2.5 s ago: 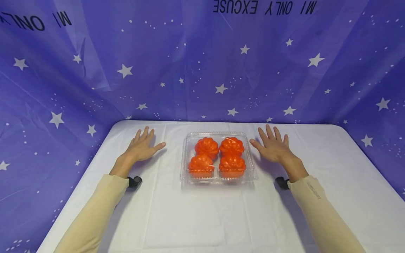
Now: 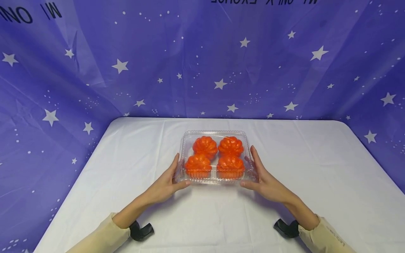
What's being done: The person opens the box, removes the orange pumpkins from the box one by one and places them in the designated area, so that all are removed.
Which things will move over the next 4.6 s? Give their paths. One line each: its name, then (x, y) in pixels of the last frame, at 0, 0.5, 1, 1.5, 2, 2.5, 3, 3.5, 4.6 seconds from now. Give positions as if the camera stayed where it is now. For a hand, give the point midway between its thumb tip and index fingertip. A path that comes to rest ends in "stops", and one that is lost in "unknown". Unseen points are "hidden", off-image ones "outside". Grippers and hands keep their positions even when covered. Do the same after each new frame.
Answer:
right hand: (246, 164) (245, 164) (246, 164) (245, 164) (247, 164) (244, 165) (243, 168) (241, 163) (226, 161)

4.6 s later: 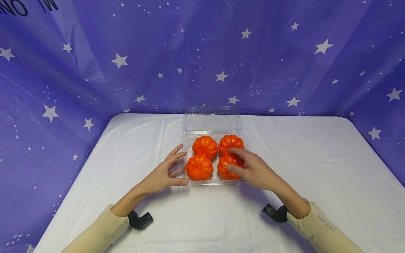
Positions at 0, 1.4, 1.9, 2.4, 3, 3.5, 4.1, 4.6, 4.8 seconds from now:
small orange pumpkin: (230, 167) (230, 167) (230, 165) (232, 162) (238, 162) (246, 160) (257, 160) (267, 160) (270, 159)
right hand: (227, 159) (229, 164) (232, 161) (237, 159) (241, 163) (249, 160) (259, 160) (269, 160) (271, 157)

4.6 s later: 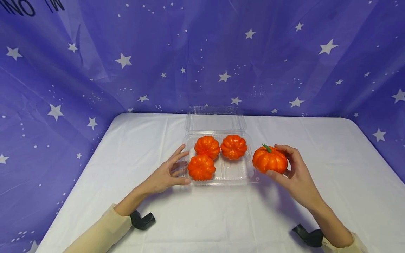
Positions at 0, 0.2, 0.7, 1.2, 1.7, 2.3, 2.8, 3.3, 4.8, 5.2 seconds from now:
small orange pumpkin: (270, 160) (273, 160) (276, 157) (274, 153) (269, 151) (271, 154) stops
right hand: (271, 160) (274, 158) (276, 156) (275, 154) (270, 153) (272, 155) (273, 156) (273, 155) (248, 149) (242, 147)

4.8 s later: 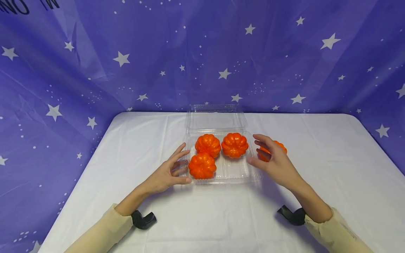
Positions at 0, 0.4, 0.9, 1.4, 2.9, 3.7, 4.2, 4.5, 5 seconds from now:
right hand: (249, 148) (243, 145) (236, 142) (235, 146) (236, 147) (236, 148) (241, 148) (241, 151) (241, 154)

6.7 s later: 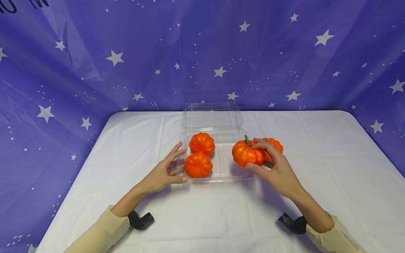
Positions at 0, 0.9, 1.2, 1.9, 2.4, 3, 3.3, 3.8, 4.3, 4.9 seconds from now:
small orange pumpkin: (248, 154) (253, 158) (255, 157) (267, 152) (281, 149) (293, 146) (298, 145) (302, 148) (297, 151) (297, 152)
right hand: (249, 158) (254, 156) (256, 154) (268, 150) (283, 148) (294, 143) (301, 142) (305, 145) (302, 149) (300, 151)

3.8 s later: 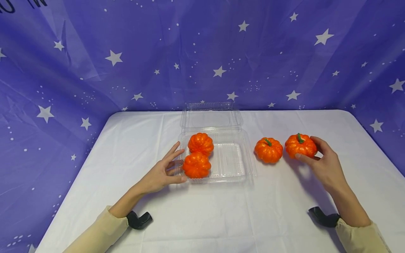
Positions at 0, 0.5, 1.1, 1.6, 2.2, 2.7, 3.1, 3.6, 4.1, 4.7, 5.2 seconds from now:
right hand: (304, 144) (301, 149) (300, 150) (301, 149) (304, 147) (288, 151) (264, 166) (225, 167) (203, 161) (198, 160) (200, 161)

